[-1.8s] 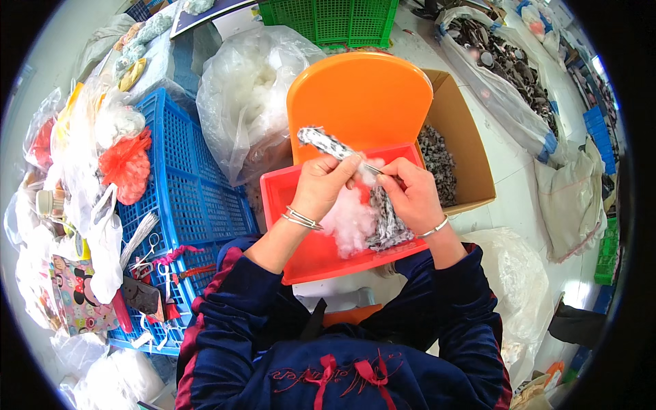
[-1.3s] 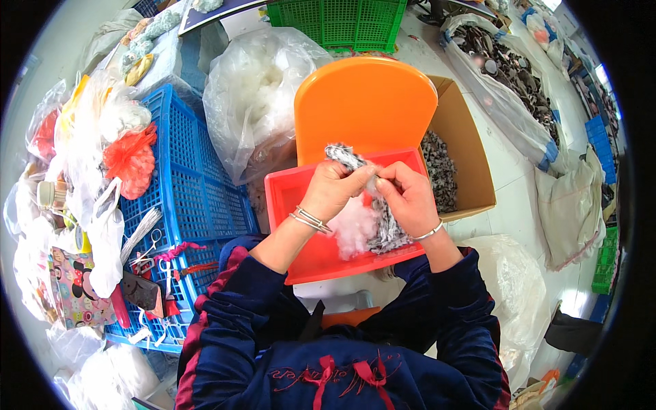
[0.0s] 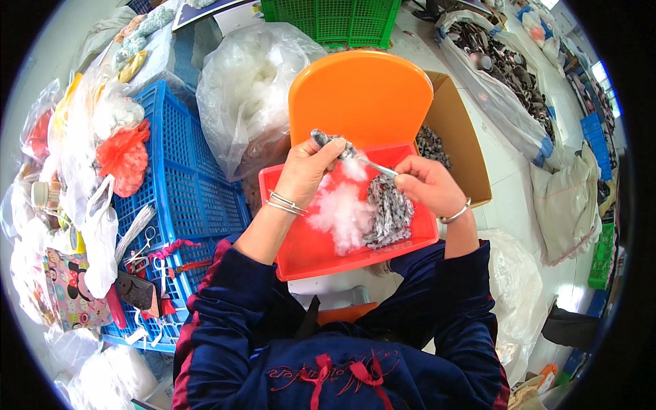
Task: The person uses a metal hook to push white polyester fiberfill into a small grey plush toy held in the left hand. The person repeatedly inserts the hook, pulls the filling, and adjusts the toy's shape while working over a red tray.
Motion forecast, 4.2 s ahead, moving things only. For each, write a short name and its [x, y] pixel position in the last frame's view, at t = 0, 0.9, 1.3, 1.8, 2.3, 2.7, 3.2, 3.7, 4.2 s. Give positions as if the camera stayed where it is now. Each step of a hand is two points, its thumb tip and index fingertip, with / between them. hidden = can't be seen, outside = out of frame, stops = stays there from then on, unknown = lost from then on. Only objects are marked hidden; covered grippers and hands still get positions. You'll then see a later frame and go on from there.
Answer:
metal tweezers: [390, 172] [438, 120] [436, 119] [411, 124] [391, 137] [378, 165] [378, 166] [380, 177] [380, 171]
grey spotted plush tail: [333, 145] [393, 163] [397, 162] [387, 159] [322, 148] [303, 139] [310, 142] [326, 157] [322, 151]
left hand: [340, 142]/[350, 148] [375, 193]/[374, 211] [381, 198]/[384, 217] [378, 192]/[379, 197] [349, 161]/[350, 162] [331, 143]/[333, 145] [340, 149]/[342, 152] [362, 166]/[366, 168] [347, 154]/[348, 156]
right hand: [397, 180]/[397, 180] [418, 131]/[416, 134] [416, 131]/[413, 134] [394, 147]/[390, 149] [395, 153]/[394, 156] [388, 174]/[392, 168] [385, 174]/[390, 172] [375, 179]/[379, 177] [384, 177]/[389, 175]

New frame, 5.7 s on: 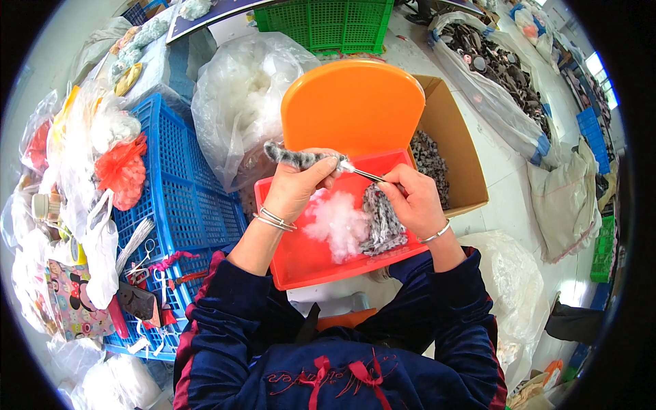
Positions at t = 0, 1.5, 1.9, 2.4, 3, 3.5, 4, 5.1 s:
metal tweezers: [373, 177] [377, 172] [374, 166] [396, 156] [444, 143] [375, 167] [353, 167] [361, 204]
grey spotted plush tail: [300, 159] [320, 171] [321, 171] [345, 164] hidden hidden hidden hidden
left hand: [331, 159]/[335, 158] [350, 172]/[347, 171] [350, 170]/[350, 171] [323, 152]/[325, 154] [333, 162]/[338, 165] [236, 121]/[300, 121] [265, 134]/[227, 92] [326, 215]/[316, 215]
right hand: [384, 186]/[390, 184] [372, 188]/[373, 181] [365, 183]/[362, 176] [380, 177]/[381, 175] [435, 157]/[434, 155] [375, 178]/[381, 179] [353, 181]/[363, 183] [367, 218]/[378, 211]

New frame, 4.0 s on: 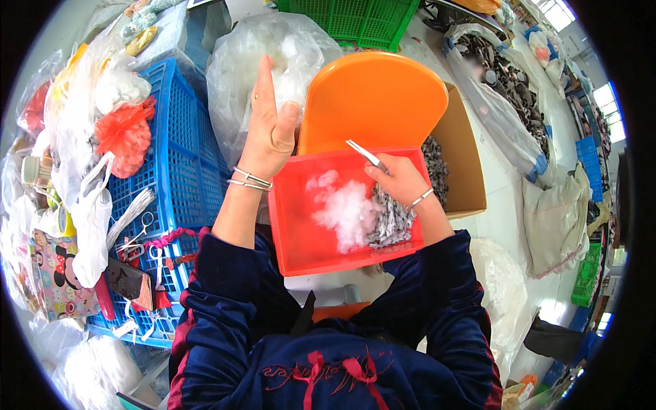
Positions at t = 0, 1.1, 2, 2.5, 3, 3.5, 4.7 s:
metal tweezers: [370, 158] [368, 197] [383, 182] [395, 171] [439, 161] [440, 141] [387, 170]
grey spotted plush tail: hidden hidden [384, 188] [373, 188] [392, 180] [395, 167] [359, 121]
left hand: [303, 109]/[259, 61] [335, 203]/[324, 202] [379, 194]/[373, 195] [348, 185]/[345, 187] [358, 185]/[347, 189] [373, 189]/[371, 194] [360, 147]/[363, 148]
right hand: [369, 172]/[377, 175] [373, 211]/[383, 206] [396, 190]/[393, 188] [398, 198]/[396, 192] [424, 174]/[423, 175] [431, 154]/[424, 160] [402, 179]/[402, 184]

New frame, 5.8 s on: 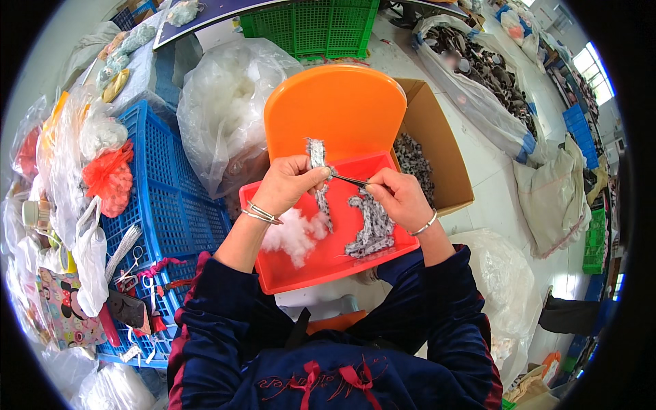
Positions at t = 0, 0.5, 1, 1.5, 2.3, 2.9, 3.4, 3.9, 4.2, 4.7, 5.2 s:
metal tweezers: [355, 181] [350, 180] [345, 179] [335, 174] [320, 168] [327, 172] [329, 173] [333, 172] [328, 169] [312, 202] [315, 175]
grey spotted plush tail: [318, 159] [318, 153] [300, 143] [289, 136] [307, 141] [303, 146] [298, 136] [302, 140] [285, 139] [232, 125] [277, 142]
white fiberfill clump: [293, 235] [293, 235] [293, 235] [293, 235] [293, 235] [293, 235] [293, 235] [293, 235] [293, 235] [292, 228] [308, 200]
left hand: [326, 172]/[325, 178] [330, 168]/[330, 178] [319, 158]/[329, 166] [306, 156]/[313, 168] [311, 139]/[317, 155] [310, 150]/[315, 164] [312, 150]/[318, 160] [324, 157]/[320, 171] [307, 149]/[306, 161] [262, 126]/[261, 142] [300, 159]/[304, 164]
right hand: [370, 189]/[375, 190] [360, 187]/[365, 191] [356, 185]/[359, 187] [338, 186]/[339, 190] [328, 180]/[330, 189] [337, 179]/[341, 183] [337, 177]/[339, 184] [338, 177]/[339, 184] [344, 177]/[343, 184] [303, 215]/[316, 198] [310, 198]/[312, 199]

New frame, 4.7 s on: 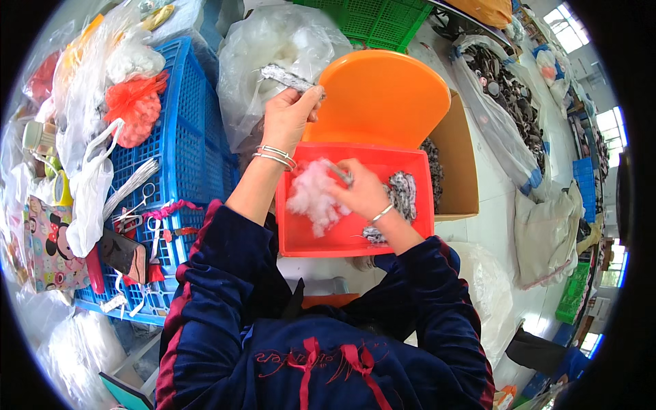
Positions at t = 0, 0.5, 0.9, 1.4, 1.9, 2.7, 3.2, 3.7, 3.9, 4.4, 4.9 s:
metal tweezers: [341, 174] [348, 150] [386, 145] [368, 151] [381, 151] [383, 153] [370, 163] [391, 157] stops
grey spotted plush tail: [289, 79] [328, 107] [355, 146] [340, 121] [335, 125] [330, 97] [353, 112] [345, 110] [350, 115] [360, 126] [347, 111]
white fiberfill clump: [316, 196] [335, 172] [359, 190] [352, 192] [358, 188] [377, 218] stops
left hand: [319, 88]/[313, 103] [346, 129]/[348, 135] [359, 172]/[355, 176] [358, 133]/[355, 144] [354, 133]/[357, 142] [341, 102]/[352, 114] [364, 120]/[371, 132] [361, 124]/[361, 138] [367, 134]/[368, 144] [376, 147]/[375, 156] [362, 129]/[368, 129]
right hand: [331, 185]/[345, 172] [339, 170]/[338, 173] [368, 157]/[363, 157] [349, 175]/[349, 166] [358, 171]/[360, 163] [388, 166]/[389, 161] [378, 171]/[380, 168] [401, 167]/[405, 168] [398, 168]/[402, 168] [389, 167]/[389, 166] [396, 167]/[397, 167]

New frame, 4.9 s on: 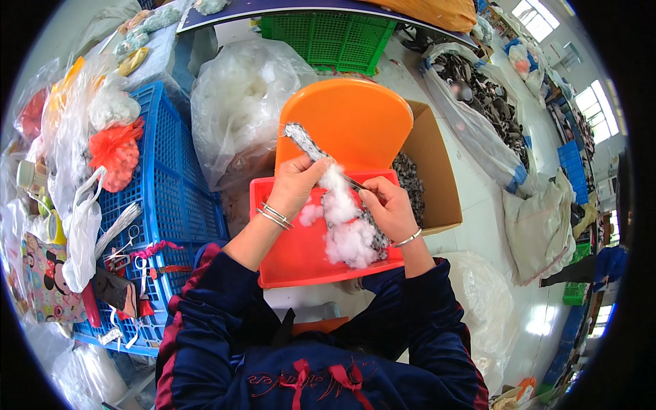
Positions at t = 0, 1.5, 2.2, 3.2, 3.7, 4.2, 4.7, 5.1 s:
metal tweezers: [355, 184] [358, 184] hidden [338, 186] [345, 178] [390, 160] [363, 173] [402, 154]
grey spotted plush tail: [308, 145] [327, 164] [318, 167] [335, 202] [340, 198] [354, 191] [347, 193] [363, 184]
left hand: [323, 160]/[330, 159] [335, 167]/[336, 175] [333, 177]/[333, 187] [334, 213]/[332, 221] [336, 202]/[331, 217] [323, 208]/[324, 220] [347, 211]/[345, 201] [329, 199]/[325, 214]
right hand: [362, 193]/[364, 192] [358, 191]/[361, 193] [343, 191]/[345, 191] [341, 205]/[341, 203] [350, 196]/[352, 194] [387, 175]/[388, 175] [363, 191]/[366, 190] [393, 173]/[393, 172]

